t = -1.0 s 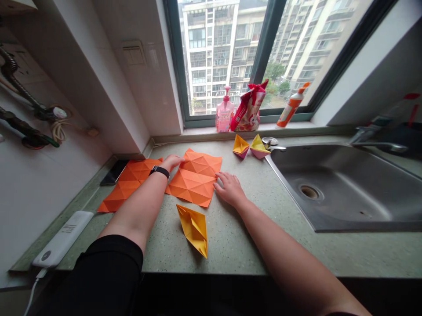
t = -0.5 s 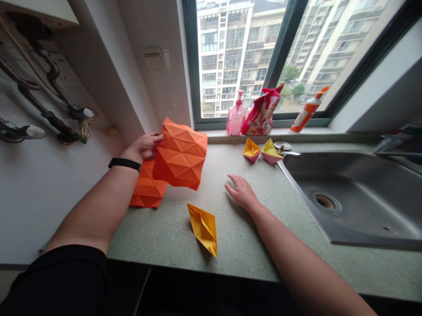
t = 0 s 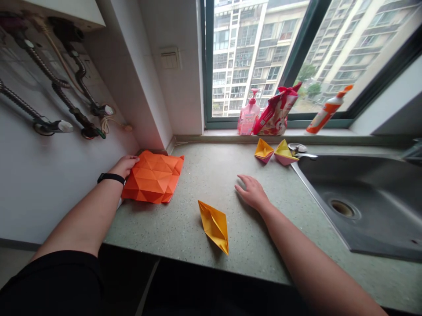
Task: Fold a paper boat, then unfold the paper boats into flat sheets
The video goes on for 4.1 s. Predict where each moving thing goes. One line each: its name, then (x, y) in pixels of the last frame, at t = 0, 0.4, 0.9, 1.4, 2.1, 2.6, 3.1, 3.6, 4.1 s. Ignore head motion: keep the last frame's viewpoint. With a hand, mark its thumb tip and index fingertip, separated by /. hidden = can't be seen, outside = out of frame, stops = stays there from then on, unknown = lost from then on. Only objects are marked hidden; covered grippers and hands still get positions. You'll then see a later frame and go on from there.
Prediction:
orange creased paper sheet: (172, 168) (158, 177) (164, 178) (159, 178) stops
yellow origami paper (boat / sheet): (214, 226) (214, 226) (214, 226) (214, 226) (214, 226) (214, 226) (219, 223) (224, 209) (221, 209)
right hand: (237, 185)/(236, 177) (237, 186)/(236, 177) (237, 186)/(236, 178) (237, 186)/(235, 178) (237, 187)/(236, 178) (235, 187)/(232, 181) (222, 212)/(224, 213) (227, 197)/(229, 201) (226, 200)/(228, 203)

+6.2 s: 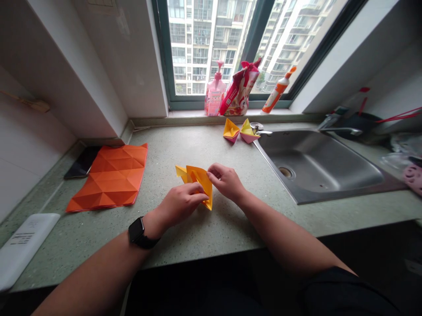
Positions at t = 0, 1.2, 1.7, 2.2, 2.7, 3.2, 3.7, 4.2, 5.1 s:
yellow origami paper (boat / sheet): (199, 182) (205, 173) (204, 177) (204, 176) (195, 174) (193, 177) (194, 179) (193, 171) (195, 169)
left hand: (203, 198)/(208, 201) (187, 196)/(194, 196) (194, 195)/(205, 184) (200, 199)/(213, 179) (194, 185)/(199, 162) (178, 173)/(177, 152) (179, 179)/(176, 181) (172, 164)/(167, 166) (194, 186)/(188, 187)
right hand: (208, 175)/(209, 178) (217, 164)/(217, 163) (213, 176)/(216, 175) (211, 163)/(206, 172) (209, 183)/(198, 177) (210, 179)/(196, 176) (219, 173)/(206, 168) (216, 167)/(213, 166) (219, 164)/(209, 163)

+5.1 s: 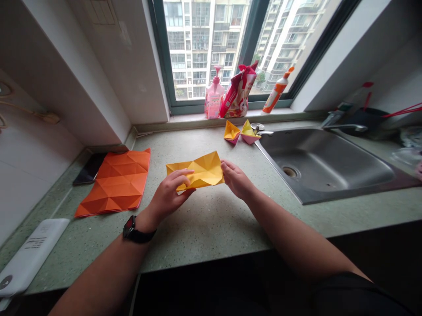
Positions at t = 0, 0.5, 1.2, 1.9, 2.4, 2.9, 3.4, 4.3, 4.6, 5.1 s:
yellow origami paper (boat / sheet): (196, 172) (198, 176) (198, 174) (198, 171) (197, 170) (202, 176) (205, 175) (191, 171) (191, 172) (195, 163)
left hand: (196, 189)/(190, 190) (199, 188)/(199, 184) (194, 186)/(194, 178) (174, 167)/(171, 162) (174, 166)/(171, 162) (178, 172)/(174, 168) (179, 174)/(176, 170) (171, 177)/(170, 172) (170, 200)/(170, 193) (164, 179)/(164, 181)
right hand: (220, 166)/(210, 166) (204, 181)/(200, 171) (207, 185)/(197, 176) (229, 161)/(219, 160) (232, 160)/(223, 155) (228, 156)/(228, 158) (236, 152)/(231, 152) (225, 187)/(217, 182) (228, 183)/(226, 184) (233, 161)/(235, 163)

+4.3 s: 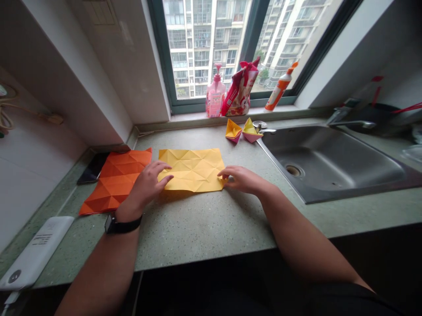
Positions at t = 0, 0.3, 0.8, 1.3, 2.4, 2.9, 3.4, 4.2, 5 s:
yellow origami paper (boat / sheet): (192, 169) (192, 171) (193, 162) (194, 161) (182, 171) (188, 195) (197, 203) stops
left hand: (171, 176)/(170, 171) (170, 199)/(171, 191) (164, 178)/(164, 180) (152, 164)/(152, 168) (143, 164)/(142, 168) (143, 159)/(150, 170) (193, 185)/(190, 169) (192, 182)/(183, 167) (204, 195)/(206, 179)
right hand: (225, 186)/(218, 181) (229, 181)/(226, 183) (234, 159)/(236, 162) (247, 154)/(248, 157) (236, 155)/(227, 159) (212, 175)/(209, 167) (215, 177)/(212, 166) (195, 174)/(195, 161) (207, 172)/(200, 165)

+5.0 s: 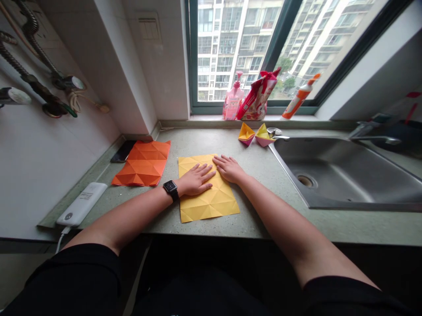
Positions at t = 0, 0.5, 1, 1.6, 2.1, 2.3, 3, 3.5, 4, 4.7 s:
yellow origami paper (boat / sheet): (207, 190) (207, 190) (206, 187) (163, 144) (150, 156) (146, 160) stops
left hand: (212, 186)/(216, 173) (222, 197)/(231, 195) (185, 165)/(179, 154) (139, 115)/(133, 107) unknown
right hand: (217, 167)/(211, 160) (217, 168)/(213, 159) (222, 163)/(219, 154) (227, 158)/(226, 151) (227, 157)/(227, 151) (227, 157)/(226, 151) (226, 158)/(225, 152) stops

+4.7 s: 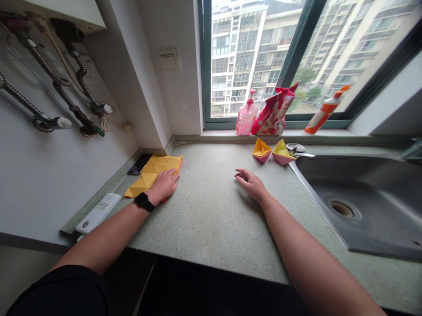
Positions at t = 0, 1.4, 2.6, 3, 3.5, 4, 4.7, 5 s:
orange-yellow paper boat: (262, 149) (262, 149) (257, 150) (225, 160) (212, 182) (216, 185) (216, 178) (216, 178)
magenta paper boat: (262, 159) (262, 159) (258, 161) (226, 168) (211, 192) (215, 194) stops
left hand: (174, 182)/(179, 178) (212, 189)/(217, 187) (214, 188)/(219, 187) (203, 173)/(197, 160) (205, 181)/(202, 163) (208, 186)/(210, 166) (207, 179)/(205, 165) (207, 181)/(209, 173)
right hand: (236, 179)/(234, 172) (290, 173)/(309, 160) (264, 165)/(266, 159) (244, 169)/(242, 169) (230, 184)/(229, 187) (232, 189)/(231, 192) (238, 181)/(237, 184) (237, 180)/(235, 183)

